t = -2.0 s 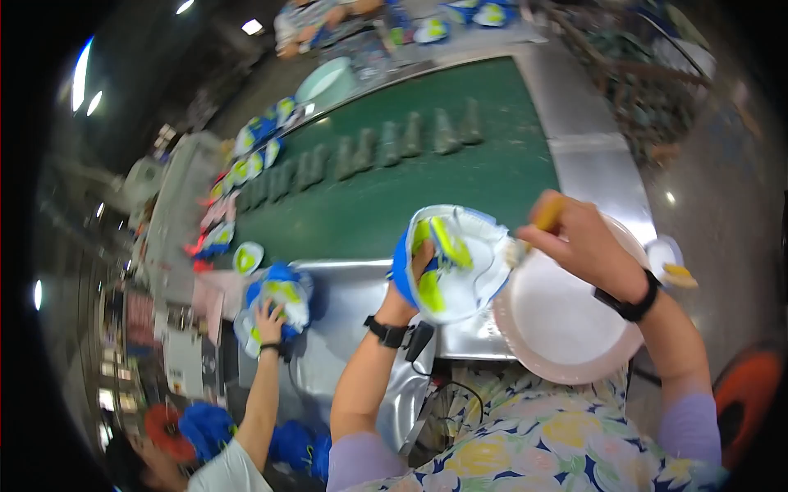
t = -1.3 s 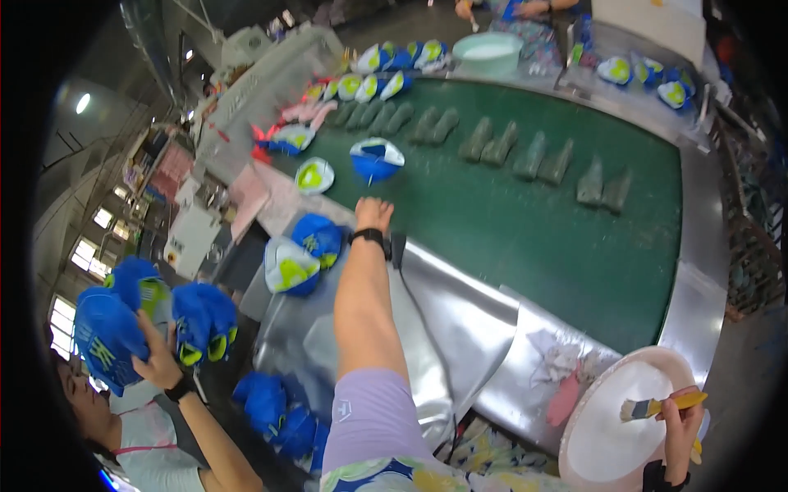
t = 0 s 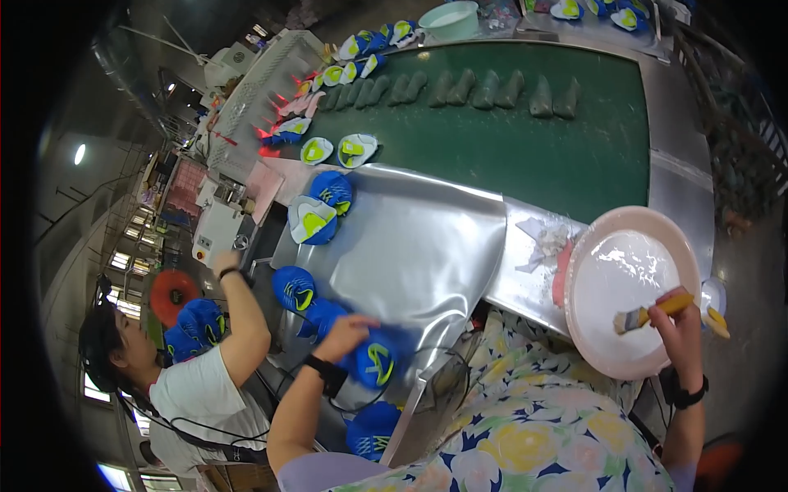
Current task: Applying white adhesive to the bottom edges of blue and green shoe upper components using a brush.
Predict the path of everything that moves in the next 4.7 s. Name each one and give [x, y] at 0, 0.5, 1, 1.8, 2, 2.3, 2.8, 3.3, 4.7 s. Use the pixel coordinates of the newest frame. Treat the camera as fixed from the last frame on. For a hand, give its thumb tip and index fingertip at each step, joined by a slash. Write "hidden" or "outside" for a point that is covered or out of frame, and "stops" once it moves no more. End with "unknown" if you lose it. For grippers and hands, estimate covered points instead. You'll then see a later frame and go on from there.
yellow-handled glue brush: [653, 314] [651, 293] [634, 303] [673, 273] [675, 277] [681, 278] [680, 265] [676, 250] [637, 304]
blue and green shoe upper: [376, 358] [467, 260] [413, 216] [641, 233] [637, 225] [632, 288] [620, 269] [582, 214] [386, 131]
blue and green shoe upper: hidden hidden [475, 242] [475, 242] [475, 242] [475, 242] [475, 242] [475, 242] [516, 231]
left hand: [365, 335]/[374, 328] [425, 281]/[439, 264] [381, 202]/[387, 183] [590, 215]/[588, 190] [593, 205]/[591, 176] [607, 244]/[620, 257] [593, 218]/[607, 222] [555, 183]/[561, 169] [490, 198]/[500, 189]
right hand: [652, 313]/[658, 308] [649, 293]/[652, 290] [631, 308]/[637, 300] [674, 264]/[665, 272] [677, 268]/[669, 273] [678, 288]/[684, 272] [676, 266]/[681, 265] [676, 246]/[679, 253] [626, 309]/[634, 300]

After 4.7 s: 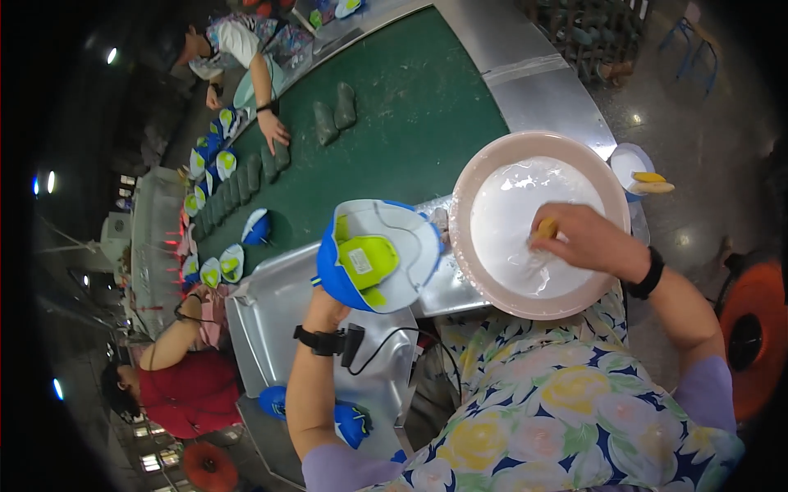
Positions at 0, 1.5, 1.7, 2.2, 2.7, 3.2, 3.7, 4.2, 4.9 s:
yellow-handled glue brush: [544, 236] [549, 176] [562, 158] [561, 181] [581, 165] [561, 208] [584, 221] [499, 250] [530, 235]
blue and green shoe upper: [379, 256] [510, 238] [506, 239] [319, 204] [244, 212] stops
blue and green shoe upper: [350, 422] [350, 422] [350, 422] [350, 422] [350, 422] [283, 407] [331, 323] [339, 337] [283, 322]
blue and green shoe upper: hidden hidden hidden hidden hidden hidden hidden [370, 327] [352, 267]
left hand: [340, 242]/[350, 223] [437, 206]/[472, 194] [446, 195]/[475, 192] [317, 215]/[315, 205] [271, 234]/[262, 236] [306, 387]/[301, 392] [331, 338]/[329, 330] [367, 334]/[350, 308] [256, 314]/[251, 304]
right hand: [536, 248]/[538, 234] [541, 193]/[553, 182] [559, 176]/[574, 163] [565, 171]/[569, 169] [586, 142]/[590, 150] [564, 189]/[568, 187] [586, 208]/[589, 204] [498, 260]/[504, 248] [527, 249]/[533, 235]

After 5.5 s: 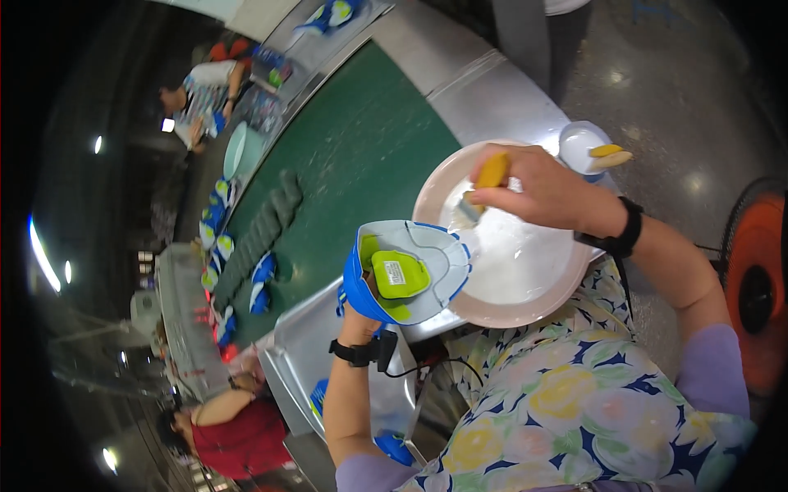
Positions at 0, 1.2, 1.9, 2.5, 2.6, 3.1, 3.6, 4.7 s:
yellow-handled glue brush: [483, 188] [457, 195] [504, 194] [489, 216] [466, 244] [487, 201] [495, 219] [458, 192]
blue and green shoe upper: [406, 272] [451, 264] [294, 263] [269, 275] stops
blue and green shoe upper: [343, 299] [343, 299] [343, 299] [346, 296] [354, 309] [379, 282] [426, 225] [426, 269]
left hand: [371, 258]/[377, 239] [415, 250]/[434, 225] [297, 267]/[295, 262] [348, 287]/[343, 285] [356, 303]/[352, 301] [344, 270]/[345, 254] [394, 241]/[385, 216] [385, 246]/[415, 234]
right hand: [480, 197]/[490, 181] [451, 217]/[457, 196] [500, 179]/[504, 177] [487, 216]/[492, 213] [466, 250]/[472, 243] [483, 213]/[494, 203] [484, 209]/[502, 217] [452, 210]/[466, 193]

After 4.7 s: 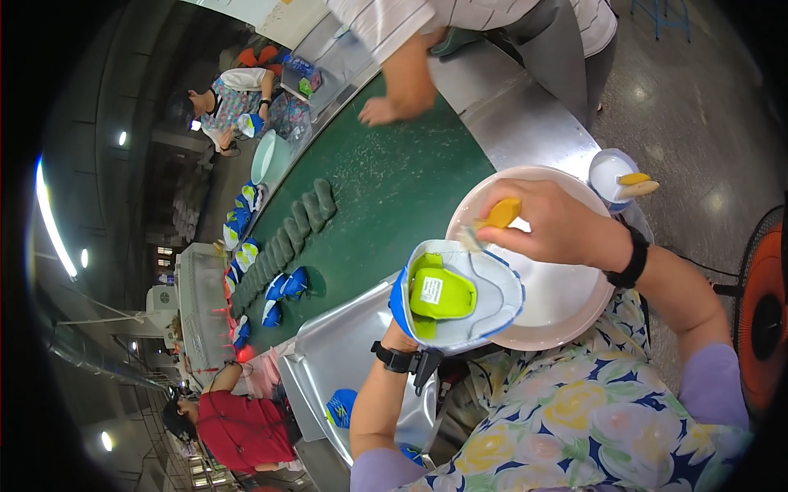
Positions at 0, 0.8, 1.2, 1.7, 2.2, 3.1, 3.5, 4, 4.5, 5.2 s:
yellow-handled glue brush: [490, 223] [535, 227] [529, 218] [505, 271] [525, 273] [506, 245] [477, 269] [498, 230] [477, 229] [514, 227]
blue and green shoe upper: [456, 296] [297, 275] [286, 280] stops
blue and green shoe upper: [341, 407] [341, 407] [346, 399] [376, 357] [396, 345] [428, 254] [462, 310] [451, 297] [409, 279] [302, 270]
left hand: [413, 268]/[443, 257] [315, 283]/[308, 284] [336, 384]/[320, 390] [376, 374]/[379, 362] [394, 340]/[394, 322] [409, 251]/[403, 233] [431, 270]/[458, 261] [401, 274]/[427, 252] [377, 268]/[390, 250] [308, 329]/[298, 333]
right hand: [484, 241]/[498, 224] [535, 222]/[539, 218] [528, 205]/[531, 205] [501, 278]/[511, 270] [523, 283]/[526, 269] [494, 244]/[508, 248] [477, 290]/[474, 267] [488, 247]/[503, 232] [471, 229]/[487, 222] [512, 220]/[515, 217]

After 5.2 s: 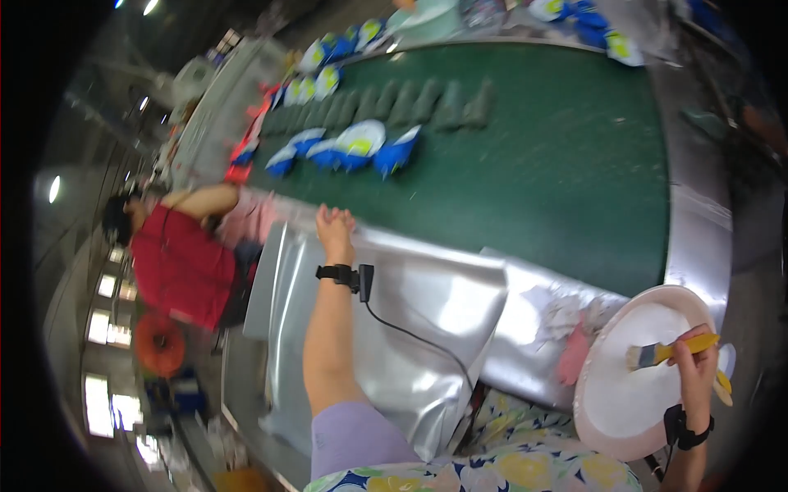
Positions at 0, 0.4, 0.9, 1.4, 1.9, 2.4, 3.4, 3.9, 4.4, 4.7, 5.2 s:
yellow-handled glue brush: [671, 351] [669, 365] [643, 396] [614, 397] [717, 373] [694, 385] [713, 384] [689, 369] [691, 341] [671, 370] [661, 404]
blue and green shoe upper: hidden [350, 411] [426, 358] [455, 351] [634, 377] [685, 360] [622, 392] [467, 202] [410, 155] stops
blue and green shoe upper: hidden [378, 487] [378, 487] [378, 487] [378, 487] [378, 487] [378, 487] [378, 487] [378, 487] outside [377, 396]
left hand: [342, 211]/[324, 204] [355, 440]/[352, 415] [434, 314]/[425, 283] [426, 336]/[441, 321] [592, 326]/[595, 287] [632, 310]/[644, 281] [608, 318]/[622, 316] [450, 206]/[453, 194] [330, 273]/[323, 253] [379, 464]/[381, 469] [372, 339]/[371, 328]
right hand: [676, 345]/[679, 344] [681, 356]/[682, 354] [639, 397]/[647, 393] [608, 408]/[617, 399] [716, 377]/[716, 371] [698, 385]/[689, 384] [704, 398]/[711, 385] [694, 371]/[698, 368] [710, 333]/[708, 331] [688, 364]/[685, 359] [667, 402]/[671, 398]

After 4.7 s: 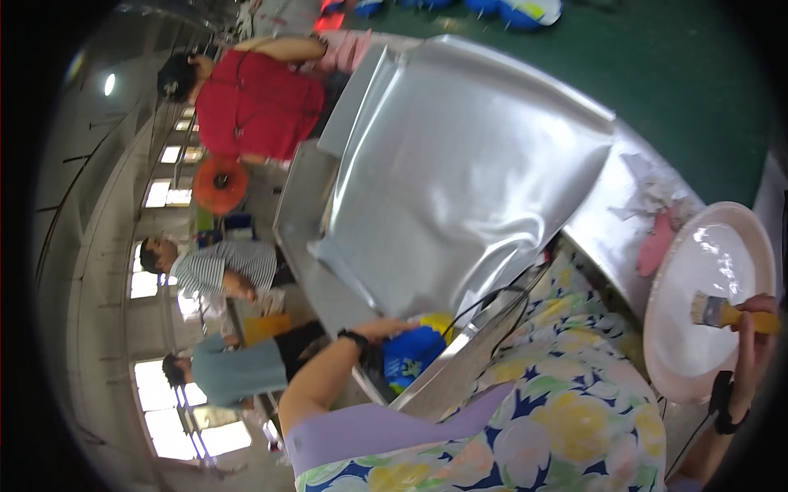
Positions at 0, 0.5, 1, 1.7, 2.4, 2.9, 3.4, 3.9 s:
yellow-handled glue brush: [733, 315] [716, 346] [724, 323] [766, 329] [762, 357] [753, 321] [765, 300] [739, 333]
blue and green shoe upper: [412, 351] [452, 227] [554, 216] [715, 284] [715, 271] [708, 238] [698, 205] [540, 17]
left hand: [420, 323]/[417, 333] [456, 179]/[456, 170] [517, 199]/[531, 176] [694, 177]/[710, 185] [706, 199]/[711, 196] unknown
right hand: [747, 317]/[746, 311] [722, 346]/[725, 346] [724, 322]/[723, 326] [765, 327]/[766, 326] [759, 357]/[765, 355] [745, 323]/[753, 321] [764, 297]/[764, 306] [748, 332]/[750, 334]

